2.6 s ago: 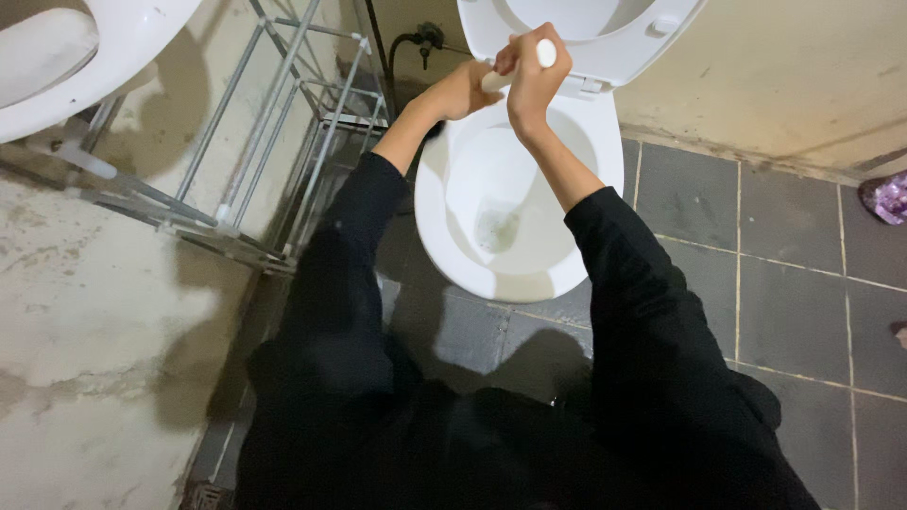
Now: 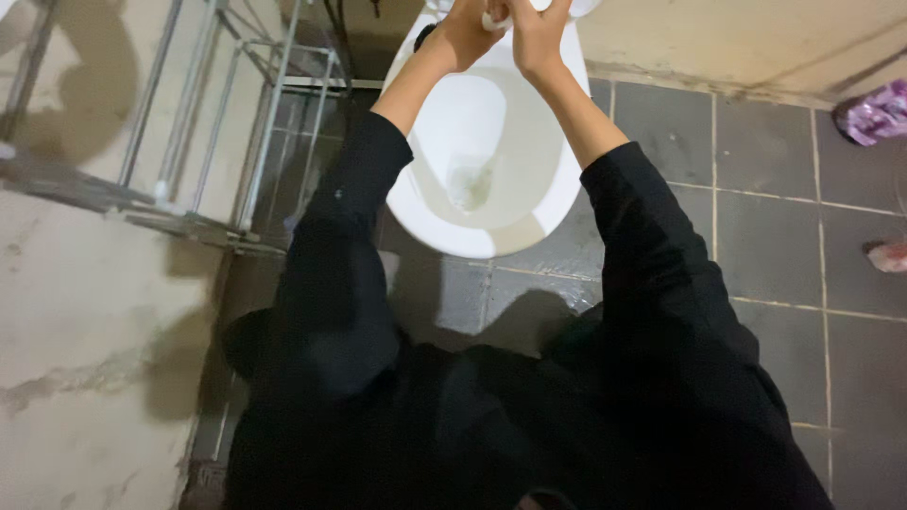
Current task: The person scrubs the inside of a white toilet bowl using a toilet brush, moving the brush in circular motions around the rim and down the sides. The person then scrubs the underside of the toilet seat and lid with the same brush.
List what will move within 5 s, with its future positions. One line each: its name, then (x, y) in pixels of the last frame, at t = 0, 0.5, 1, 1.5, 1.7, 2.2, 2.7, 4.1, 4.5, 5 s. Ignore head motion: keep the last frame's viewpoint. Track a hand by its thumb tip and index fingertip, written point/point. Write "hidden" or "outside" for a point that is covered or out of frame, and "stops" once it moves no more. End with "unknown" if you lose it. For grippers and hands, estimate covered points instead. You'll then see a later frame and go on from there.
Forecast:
white toilet brush with black bristles: (490, 20) (495, 114) (573, 72) (565, 74) (570, 87) (614, 35) (623, 31) (491, 32) (495, 114) (495, 131)
left hand: (504, 24)/(499, 14) (530, 96)/(515, 93) (598, 60)/(588, 71) (587, 76)/(579, 82) (589, 87)/(578, 95) (625, 28)/(622, 27) (634, 26)/(634, 28) (516, 34)/(506, 29) (508, 135)/(497, 138) (511, 139)/(494, 139)

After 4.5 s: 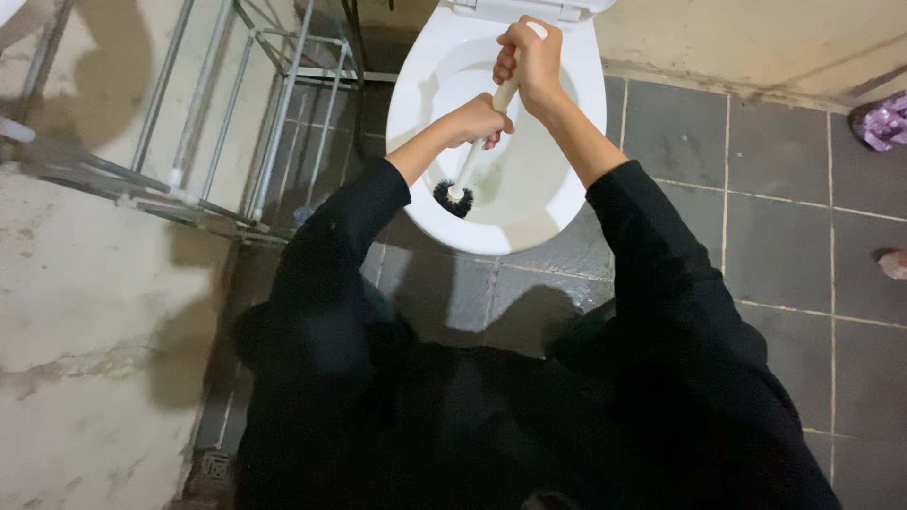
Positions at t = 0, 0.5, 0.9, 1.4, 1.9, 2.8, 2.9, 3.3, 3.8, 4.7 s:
white toilet brush with black bristles: (497, 108) (496, 126) (503, 95) (507, 101) (512, 104) (569, 117) (557, 118) (536, 137) (552, 119) (518, 145)
left hand: (509, 130)/(498, 133) (512, 135)/(495, 135) (499, 121)/(494, 113) (511, 119)/(505, 120) (521, 107)/(519, 103) (579, 124)/(573, 120) (575, 113)/(572, 105) (543, 160)/(532, 158) (564, 122)/(565, 118) (536, 157)/(525, 157)
right hand: (509, 36)/(516, 46) (526, 71)/(528, 84) (521, 63)/(524, 80) (523, 80)/(528, 93) (523, 82)/(528, 94) (569, 96)/(575, 101) (555, 97)/(563, 101) (569, 77)/(573, 84) (555, 99)/(560, 106) (513, 91)/(519, 100)

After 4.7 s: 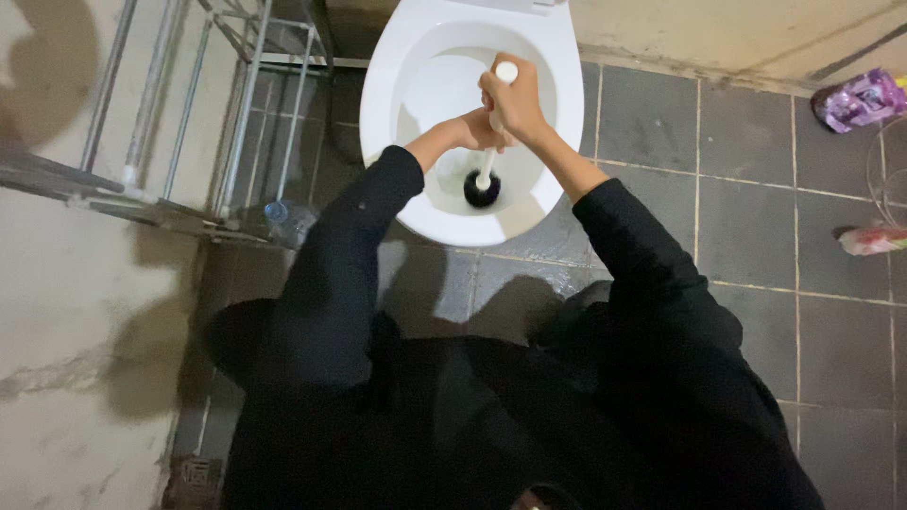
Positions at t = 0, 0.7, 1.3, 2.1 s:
white toilet brush with black bristles: (495, 133) (475, 131) (518, 89) (484, 101)
left hand: (512, 144)/(502, 144) (494, 149)/(481, 150) (530, 101)/(530, 94) (490, 107)/(490, 97)
right hand: (487, 78)/(494, 87) (481, 77)/(485, 85) (503, 66)/(512, 72) (473, 79)/(483, 87)

